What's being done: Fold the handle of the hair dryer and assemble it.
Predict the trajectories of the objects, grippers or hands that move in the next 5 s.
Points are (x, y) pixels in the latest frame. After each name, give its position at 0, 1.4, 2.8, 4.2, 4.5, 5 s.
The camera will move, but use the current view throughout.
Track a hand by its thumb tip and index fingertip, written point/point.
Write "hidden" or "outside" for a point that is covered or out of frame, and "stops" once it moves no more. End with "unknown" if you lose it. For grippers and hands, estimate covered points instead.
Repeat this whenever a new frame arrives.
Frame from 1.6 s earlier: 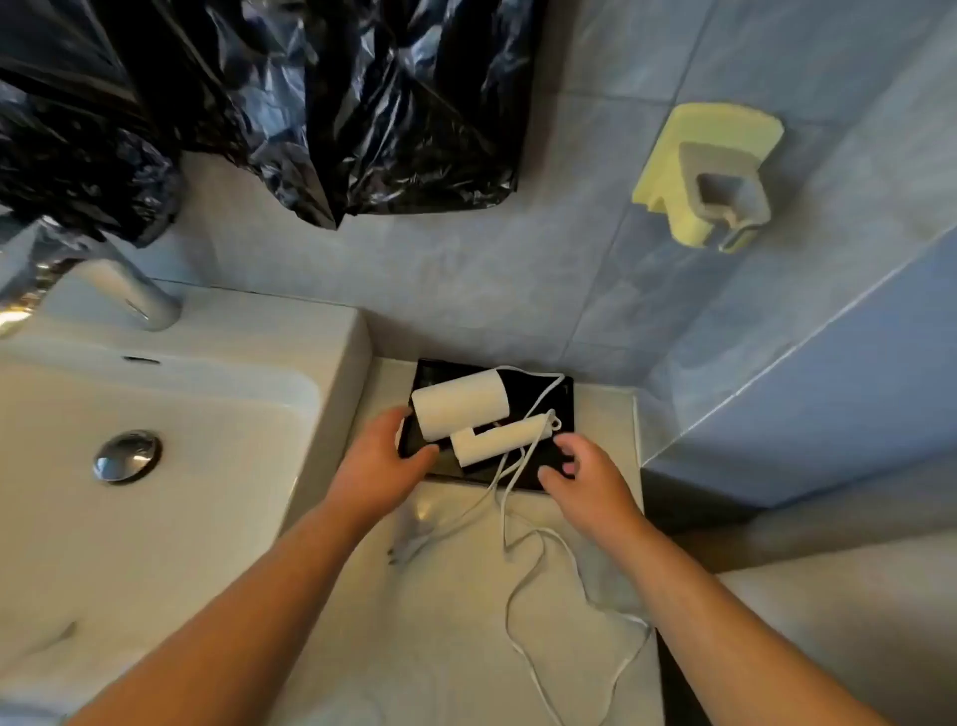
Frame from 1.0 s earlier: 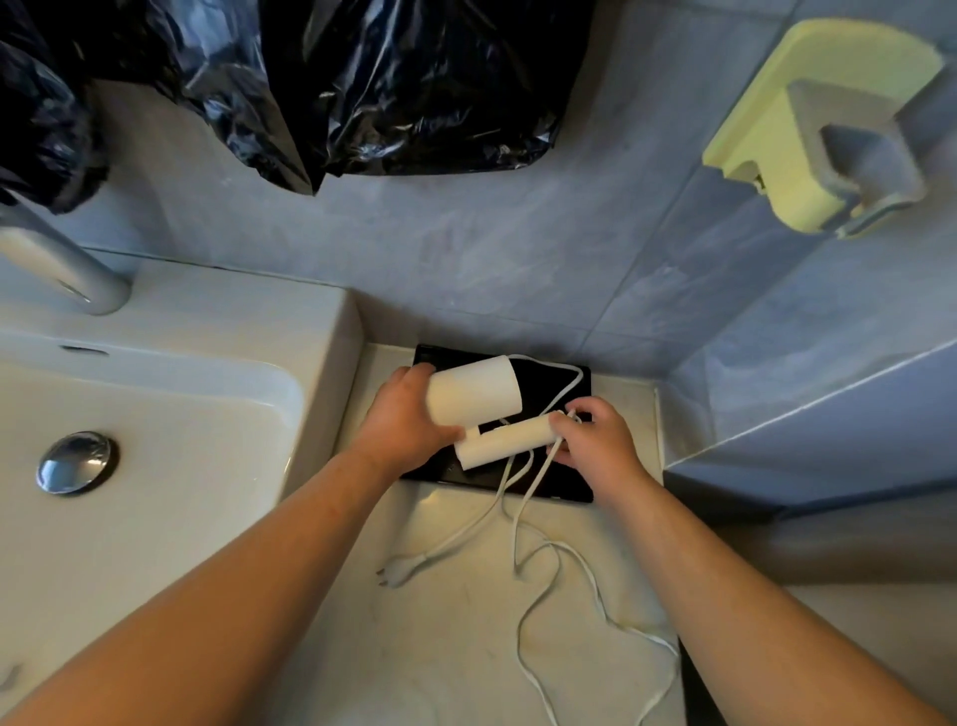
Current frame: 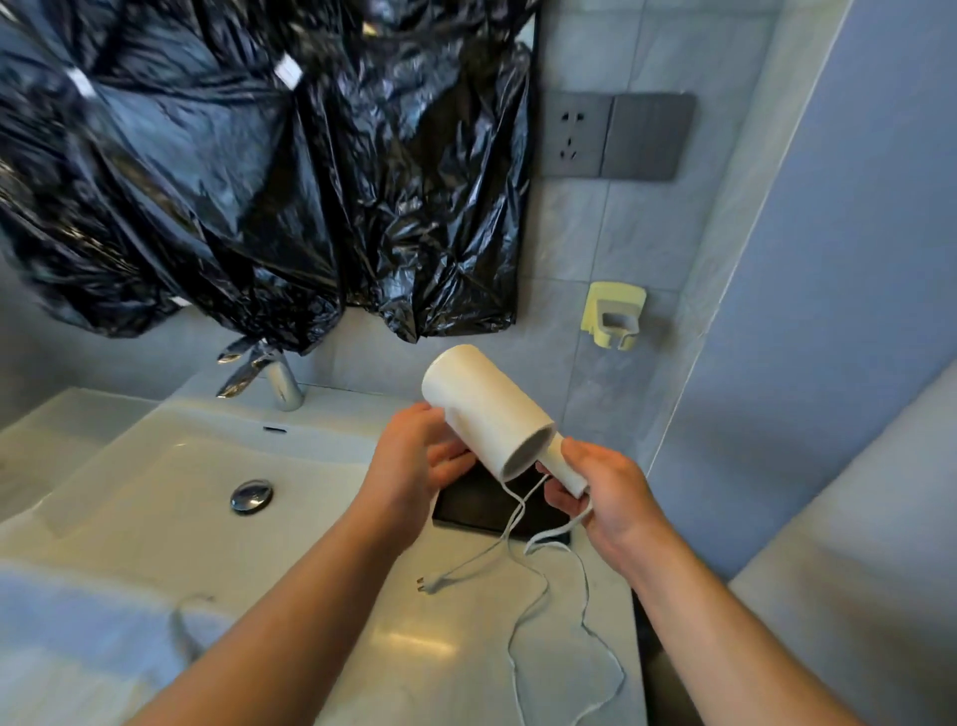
white corded hair dryer: (493, 419) (394, 379) (416, 389) (411, 364) (417, 378) (414, 198)
left hand: (467, 415)/(461, 405) (393, 368)/(424, 333) (426, 291)/(415, 295) (372, 365)/(363, 320) (361, 368)/(358, 321) (374, 236)/(336, 227)
right hand: (561, 447)/(544, 450) (447, 411)/(475, 423) (503, 336)/(481, 342) (397, 342)/(426, 307) (461, 300)/(447, 298) (446, 330)/(426, 334)

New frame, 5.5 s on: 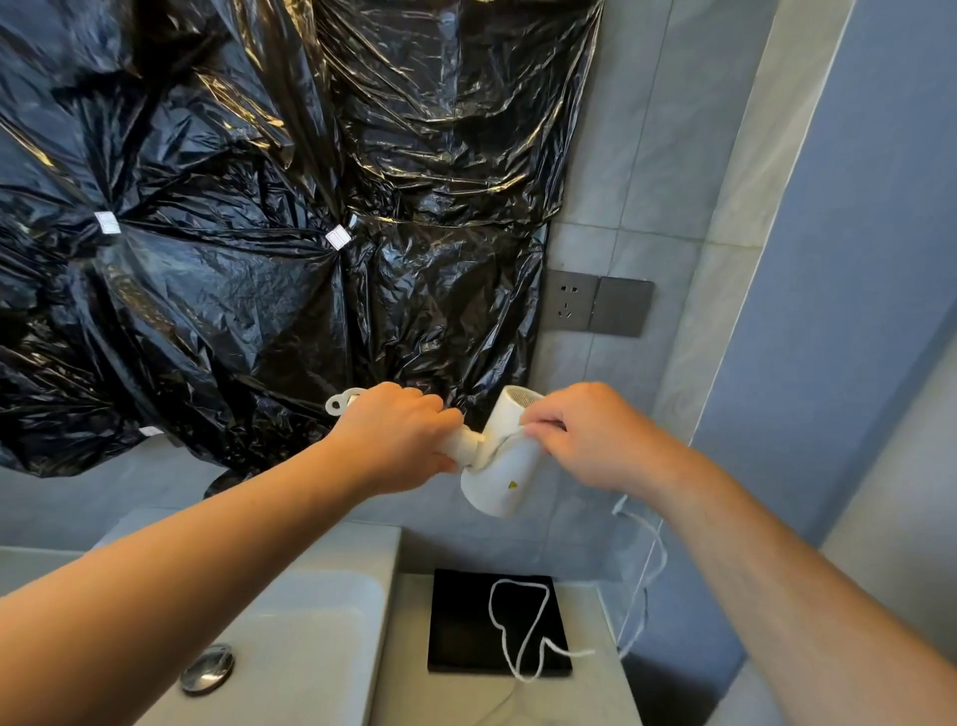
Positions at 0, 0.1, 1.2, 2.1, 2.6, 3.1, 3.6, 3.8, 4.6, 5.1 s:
white corded hair dryer: (492, 455) (502, 472) (505, 369) (497, 436) (516, 496) (560, 412) (528, 383) (520, 406) (541, 480) (550, 404)
left hand: (460, 459)/(452, 424) (461, 472)/(462, 434) (472, 405)/(449, 391) (446, 442)/(455, 410) (468, 466)/(482, 432) (507, 433)/(495, 389) (474, 419)/(459, 392) (453, 430)/(455, 405) (485, 456)/(487, 420) (503, 449)/(490, 416)
right hand: (529, 421)/(542, 449) (527, 409)/(527, 425) (524, 460)/(517, 482) (539, 430)/(521, 440) (514, 403)/(520, 396) (526, 432)/(524, 434) (501, 456)/(483, 466) (494, 479)/(481, 484) (517, 421)/(527, 431) (542, 447)/(534, 432)

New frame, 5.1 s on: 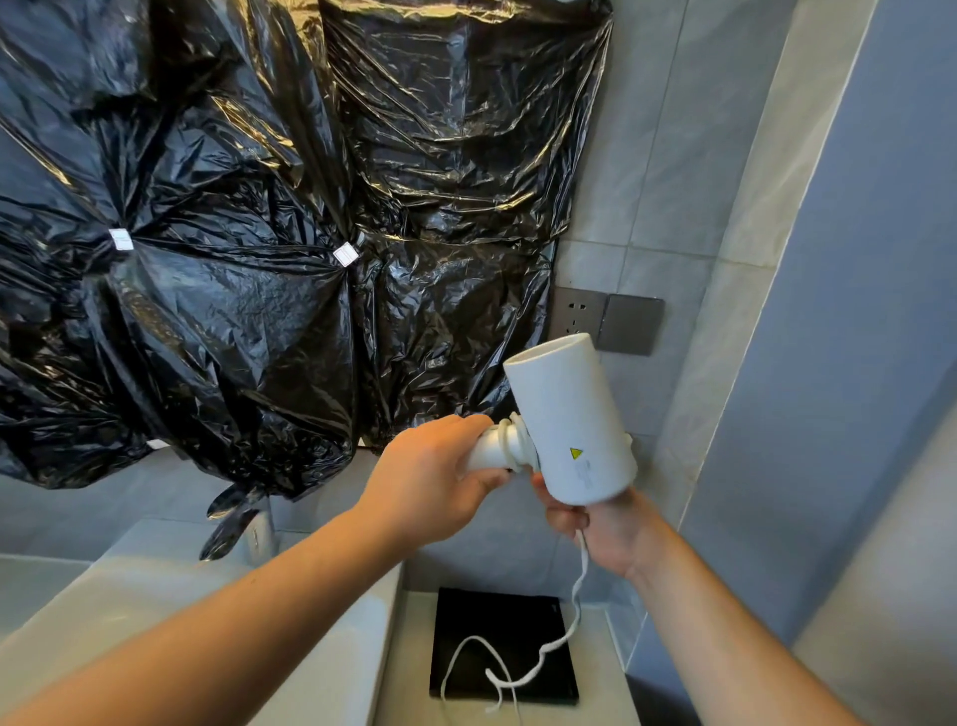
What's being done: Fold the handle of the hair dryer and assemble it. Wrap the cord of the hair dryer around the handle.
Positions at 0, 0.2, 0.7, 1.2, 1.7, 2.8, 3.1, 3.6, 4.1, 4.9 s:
white corded hair dryer: (556, 428) (543, 435) (582, 524) (546, 602) (528, 711) (508, 692) (510, 696) (516, 702) (504, 677) (522, 692)
left hand: (507, 475)/(494, 440) (507, 482)/(495, 473) (589, 593)/(576, 566) (560, 640)/(552, 609) outside/(497, 653) outside/(503, 673) outside/(506, 676) outside/(512, 682) (501, 720)/(497, 658) (505, 707)/(532, 691)
right hand: (548, 471)/(539, 456) (564, 500)/(535, 473) (624, 531)/(596, 543) (582, 596)/(570, 604) (550, 721)/(545, 700) (573, 688)/(555, 681) (568, 695)/(552, 690) (595, 680)/(564, 690) (553, 692)/(540, 686) (556, 700)/(558, 677)

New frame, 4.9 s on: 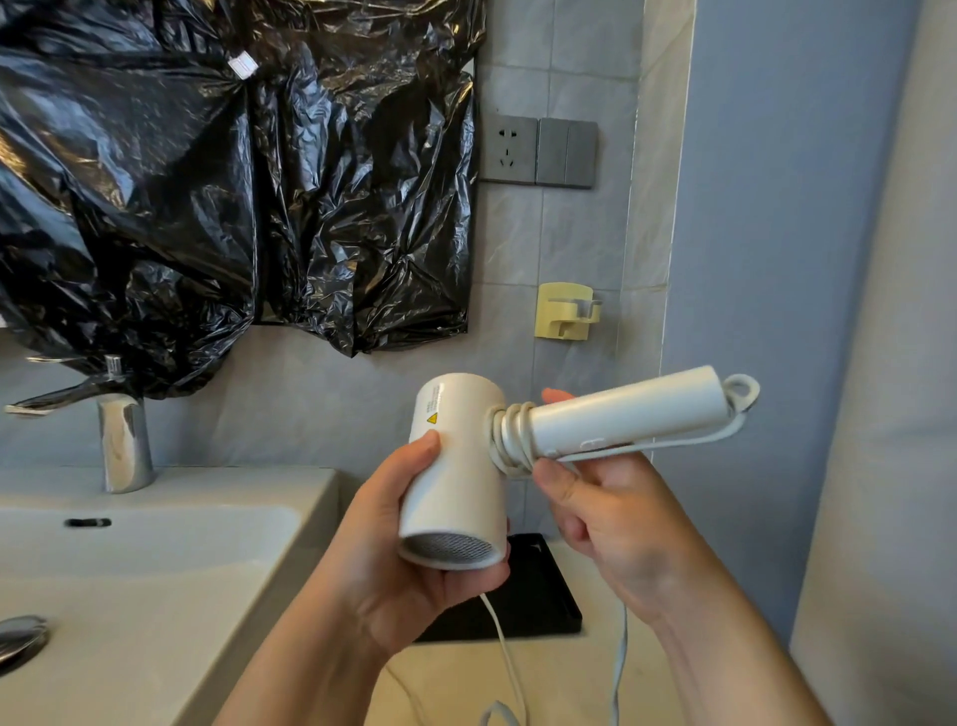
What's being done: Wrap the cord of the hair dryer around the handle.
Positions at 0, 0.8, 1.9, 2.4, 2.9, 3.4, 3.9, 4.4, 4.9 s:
white corded hair dryer: (478, 449) (428, 460) (412, 576) (405, 466) (390, 458) (417, 465) (416, 477) (423, 511) (426, 538)
left hand: (449, 443)/(496, 477) (436, 471)/(407, 417) (435, 541)/(422, 501) (433, 472)/(384, 420) (403, 444)/(362, 408) (382, 414)/(389, 439) (470, 442)/(354, 423) (435, 459)/(420, 471) (442, 486)/(460, 524)
right hand: (531, 460)/(528, 414) (508, 469)/(487, 461) (508, 569)/(492, 569) (493, 488)/(465, 500) (475, 480)/(453, 445) (499, 475)/(489, 434) (478, 523)/(477, 490) (475, 549)/(455, 499) (489, 532)/(489, 506)

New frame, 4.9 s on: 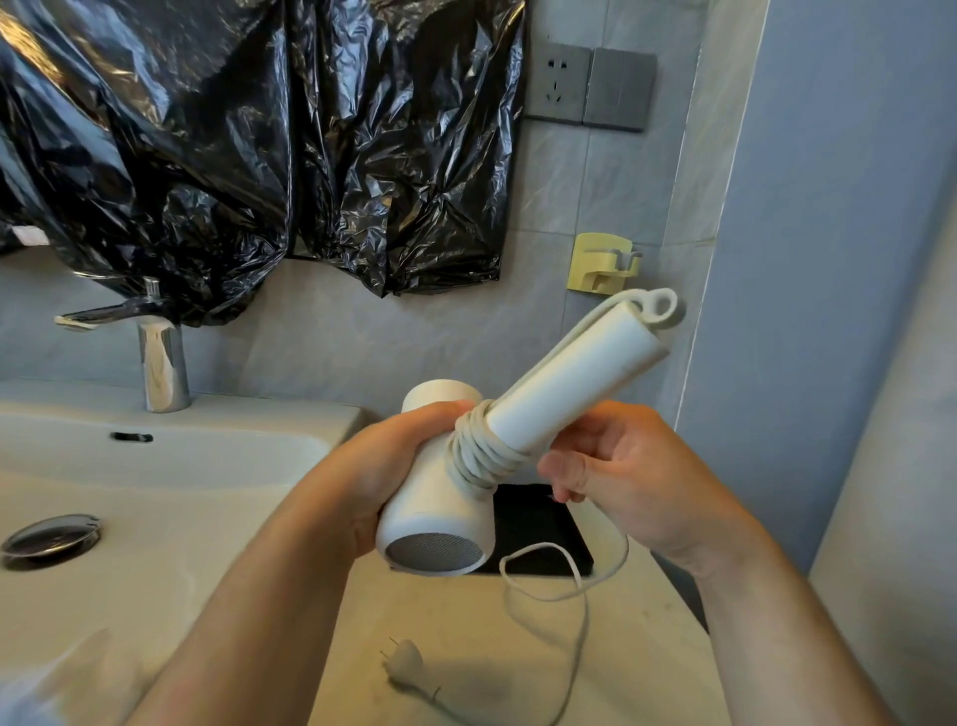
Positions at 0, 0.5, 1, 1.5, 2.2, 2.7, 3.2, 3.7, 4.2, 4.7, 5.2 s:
white corded hair dryer: (456, 467) (420, 491) (462, 407) (414, 378) (411, 385) (434, 418) (447, 457) (422, 395) (396, 386) (398, 392) (404, 461)
left hand: (475, 418)/(489, 457) (475, 460)/(442, 396) (492, 416)/(443, 315) (453, 349)/(362, 293) (432, 340)/(356, 322) (443, 370)/(416, 370) (484, 425)/(453, 380) (465, 373)/(396, 321) (441, 351)/(357, 315) (407, 340)/(373, 344) (454, 433)/(427, 372)
right hand: (523, 461)/(524, 437) (520, 538)/(517, 527) (521, 421)/(502, 399) (525, 392)/(508, 357) (495, 395)/(475, 376) (521, 462)/(503, 453) (537, 471)/(551, 464) (526, 420)/(501, 399) (497, 411)/(483, 406) (495, 409)/(513, 458) (504, 533)/(506, 508)

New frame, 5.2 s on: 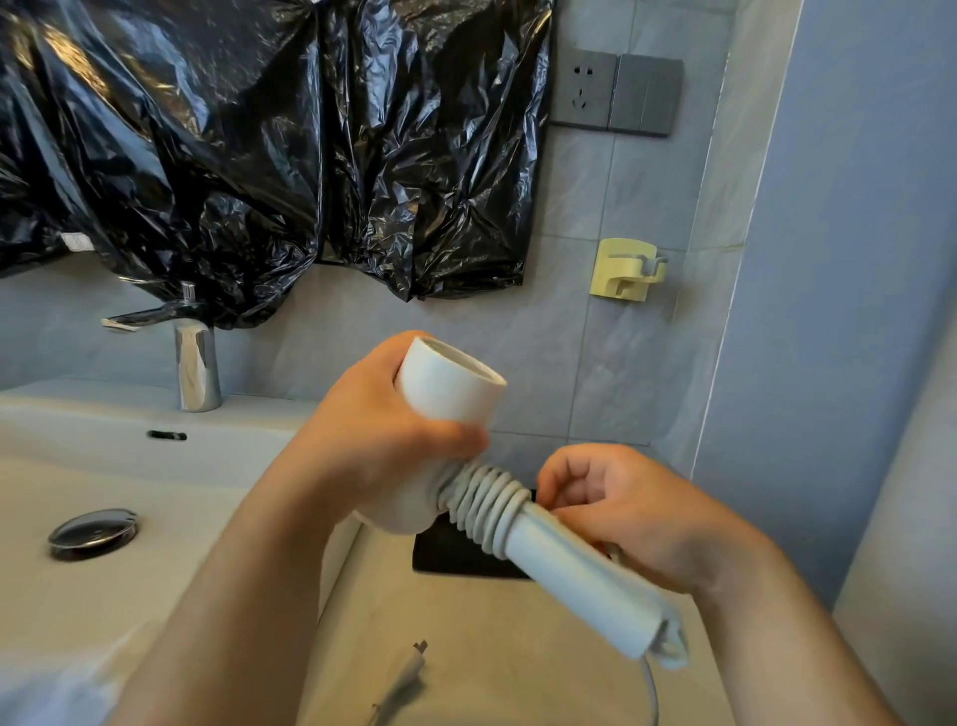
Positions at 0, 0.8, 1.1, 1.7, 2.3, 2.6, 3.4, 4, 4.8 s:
white corded hair dryer: (437, 464) (470, 379) (460, 368) (442, 392) (450, 445) (472, 402) (437, 377) (448, 398) (440, 436)
left hand: (487, 437)/(459, 377) (505, 375)/(425, 260) (492, 358)/(406, 257) (451, 337)/(409, 323) (495, 425)/(465, 334) (504, 404)/(471, 282) (470, 350)/(385, 303) (452, 350)/(406, 338) (462, 401)/(428, 350)
right hand: (534, 538)/(537, 513) (562, 412)/(545, 411) (541, 421)/(519, 396) (547, 430)/(544, 429) (558, 491)/(547, 470) (555, 464)/(544, 455) (560, 390)/(550, 388) (567, 404)/(556, 384) (562, 493)/(539, 443)

